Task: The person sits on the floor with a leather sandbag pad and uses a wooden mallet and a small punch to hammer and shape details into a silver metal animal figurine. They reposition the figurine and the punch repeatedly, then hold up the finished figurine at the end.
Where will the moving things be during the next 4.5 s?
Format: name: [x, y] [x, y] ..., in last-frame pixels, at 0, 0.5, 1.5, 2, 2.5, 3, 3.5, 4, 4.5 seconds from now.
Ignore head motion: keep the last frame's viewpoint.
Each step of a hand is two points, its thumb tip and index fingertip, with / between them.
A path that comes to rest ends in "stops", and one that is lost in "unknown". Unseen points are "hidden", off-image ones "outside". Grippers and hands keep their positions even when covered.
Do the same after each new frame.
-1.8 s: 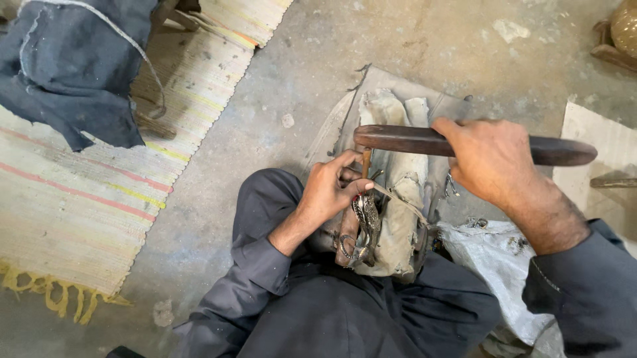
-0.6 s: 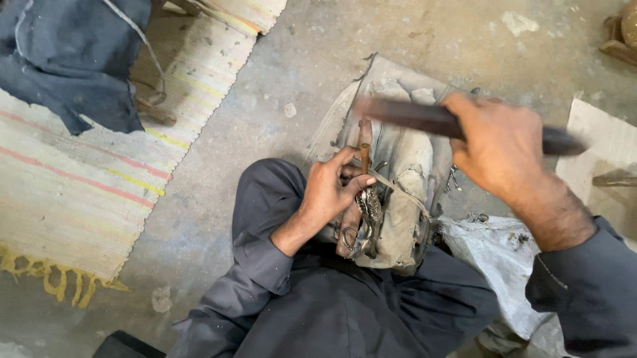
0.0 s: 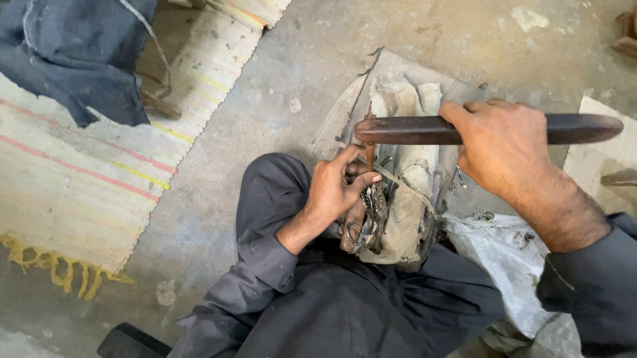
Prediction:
dark wooden mallet bar: [489, 129] [491, 126] [490, 134] [500, 140] [503, 147] [506, 152] [490, 158] [509, 175] [505, 178]
small punch with brown handle: [369, 160] [366, 161] [366, 169] [363, 174] [363, 176] [365, 177] [368, 182] hidden hidden
left hand: [379, 176]/[368, 155] [377, 175]/[366, 153] [369, 179]/[366, 156] [371, 181]/[359, 170] [373, 185]/[359, 172] [372, 187]/[361, 177] [372, 190]/[366, 175] [372, 194]/[365, 188] [375, 194]/[363, 190]
right hand: [468, 142]/[452, 115] [466, 144]/[458, 114] [475, 149]/[466, 119] [471, 146]/[461, 127] [479, 162]/[463, 134] [478, 166]/[466, 141] [476, 167]/[466, 148] [485, 183]/[474, 158] [491, 178]/[477, 166]

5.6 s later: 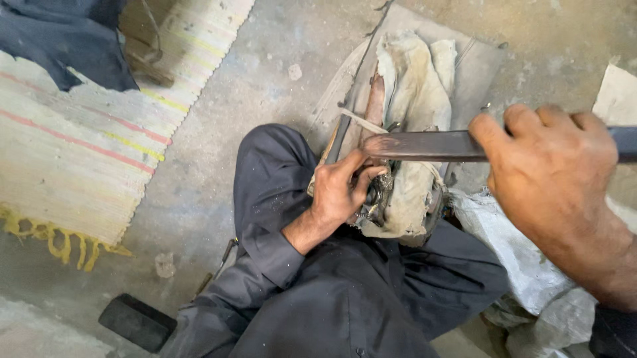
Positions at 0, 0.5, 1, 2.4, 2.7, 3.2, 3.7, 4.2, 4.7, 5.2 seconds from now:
dark wooden mallet bar: [524, 145] [523, 150] [527, 150] [534, 167] [504, 210] hidden hidden hidden hidden hidden
small punch with brown handle: hidden hidden hidden [361, 163] [307, 143] [357, 140] [406, 147] [377, 131] [369, 126] [378, 122]
silver animal figurine: [376, 196] [376, 196] [376, 196] [376, 196] [376, 196] [390, 170] [400, 174] [398, 170] [397, 179] [397, 179]
left hand: [380, 168]/[365, 163] [380, 171]/[368, 162] [380, 171]/[370, 167] [365, 168]/[358, 164] [321, 150]/[311, 136] [370, 167]/[371, 134] [412, 174]/[415, 135] [388, 152]/[386, 122] [363, 136]/[377, 121] [387, 140]/[389, 121]
right hand: [507, 144]/[494, 132] [504, 155]/[493, 139] [503, 156]/[493, 136] [512, 180]/[501, 158] [473, 217]/[482, 210] [362, 238]/[401, 172] [359, 218]/[419, 163] [357, 228]/[418, 160] [386, 229]/[434, 181] [410, 203]/[420, 195]

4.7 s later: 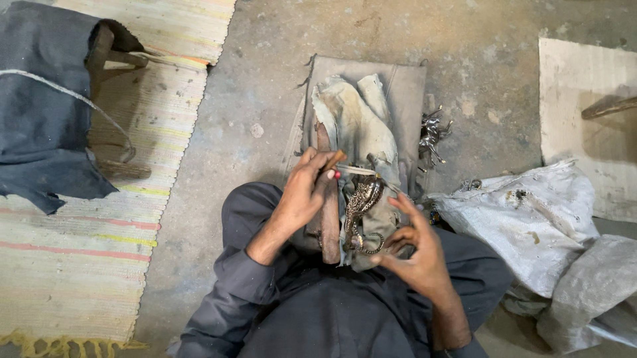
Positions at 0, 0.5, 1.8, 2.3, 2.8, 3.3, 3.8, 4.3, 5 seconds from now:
dark wooden mallet bar: hidden hidden [460, 202] [491, 150] [493, 153] [501, 159] [500, 156] [500, 157] [508, 177]
small punch with brown handle: [332, 162] [339, 156] [386, 154] [391, 157] [390, 159] [388, 162] [388, 164] [390, 168] [386, 171]
left hand: [330, 173]/[339, 155] [351, 170]/[349, 152] [385, 173]/[384, 142] [391, 177]/[388, 150] [392, 176]/[390, 151] [392, 177]/[388, 151] [386, 181]/[382, 157] [390, 183]/[387, 159] [388, 184]/[383, 162]
right hand: [378, 254]/[407, 195] [403, 214]/[410, 204] [450, 218]/[444, 205] [488, 171]/[487, 145] [481, 165]/[497, 150] [489, 174]/[495, 146] [489, 167]/[494, 147] [489, 174]/[499, 154] [493, 184]/[501, 165]

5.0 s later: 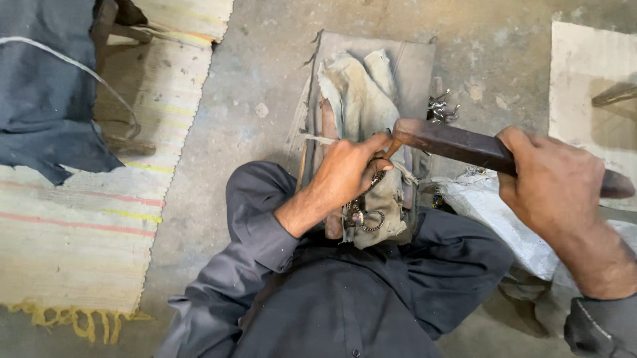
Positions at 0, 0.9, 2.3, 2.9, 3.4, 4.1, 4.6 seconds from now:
dark wooden mallet bar: [514, 158] [518, 170] [517, 187] [526, 185] [521, 181] [519, 178] [523, 175]
small punch with brown handle: [390, 151] [387, 160] [384, 167] [384, 170] hidden hidden hidden
left hand: [392, 164]/[388, 142] [387, 171]/[384, 153] [381, 181]/[384, 162] [366, 179]/[381, 160] [362, 178]/[372, 166] [369, 178]/[373, 172] [364, 179]/[369, 176]
right hand: [498, 165]/[507, 145] [503, 174]/[505, 157] [500, 189]/[498, 169] [504, 187]/[508, 172] [510, 188]/[503, 174] [511, 185]/[502, 168] [506, 184]/[500, 167]

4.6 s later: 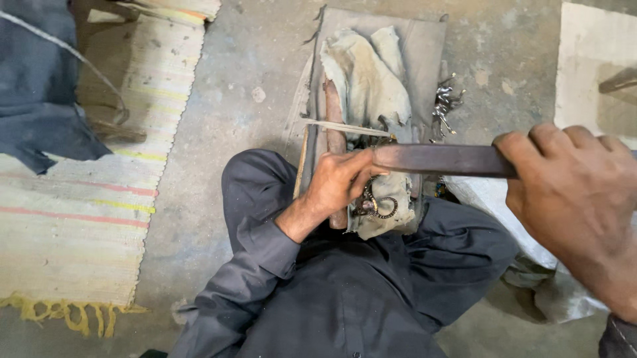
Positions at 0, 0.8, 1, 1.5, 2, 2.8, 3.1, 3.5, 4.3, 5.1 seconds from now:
dark wooden mallet bar: [538, 162] [539, 157] [543, 157] [545, 160] [535, 167] [532, 179] [465, 184] [424, 190] [393, 197] [384, 197]
small punch with brown handle: hidden [389, 159] [388, 158] [388, 159] [380, 158] [368, 157] [334, 138] [367, 134] [322, 129] [308, 132]
silver animal figurine: [368, 192] [368, 192] [368, 192] [368, 192] [368, 192] [368, 192] [368, 192] [368, 192] [376, 171] [367, 172]
left hand: [367, 167]/[373, 163] [375, 166]/[386, 151] [374, 166]/[385, 153] [368, 171]/[382, 156] [371, 175]/[378, 162] [374, 164]/[371, 148] [347, 148]/[338, 129] [375, 153]/[370, 126] [333, 147]/[329, 124] [312, 142]/[310, 127]
right hand: [519, 172]/[514, 153] [513, 170]/[521, 148] [508, 168]/[513, 150] [511, 163]/[518, 150] [509, 170]/[510, 156] [525, 192]/[516, 168] [442, 205]/[451, 195] [398, 221]/[405, 207] [370, 217]/[380, 204] [358, 219]/[370, 209]

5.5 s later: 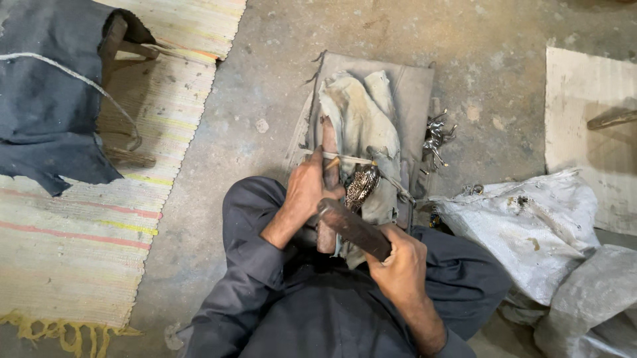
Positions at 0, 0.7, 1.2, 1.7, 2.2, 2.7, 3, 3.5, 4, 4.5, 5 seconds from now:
dark wooden mallet bar: [363, 235] [388, 234] [432, 222] [431, 211] [440, 186] [469, 145] [504, 135] [500, 136] [502, 126] [491, 170] [508, 168]
small punch with brown handle: [331, 165] [314, 155] [345, 153] [329, 152] [351, 156] [357, 160] [358, 160] [362, 162] [363, 161] [364, 169] [365, 170]
left hand: [338, 187]/[318, 147] [313, 167]/[319, 150] [357, 167]/[349, 146] [338, 160]/[341, 145] [365, 173]/[351, 147] [365, 176]/[354, 149] [365, 175]/[353, 152] [369, 177]/[358, 155] [368, 176]/[359, 151] [367, 183]/[360, 159] [370, 182]/[357, 171]
right hand: [363, 243]/[372, 232] [371, 251]/[383, 237] [420, 227]/[413, 216] [416, 224]/[412, 210] [430, 215]/[425, 193] [456, 150]/[458, 120] [489, 149]/[471, 107] [484, 157]/[479, 122] [483, 148]/[487, 103] [480, 189]/[471, 154] [506, 177]/[483, 151]

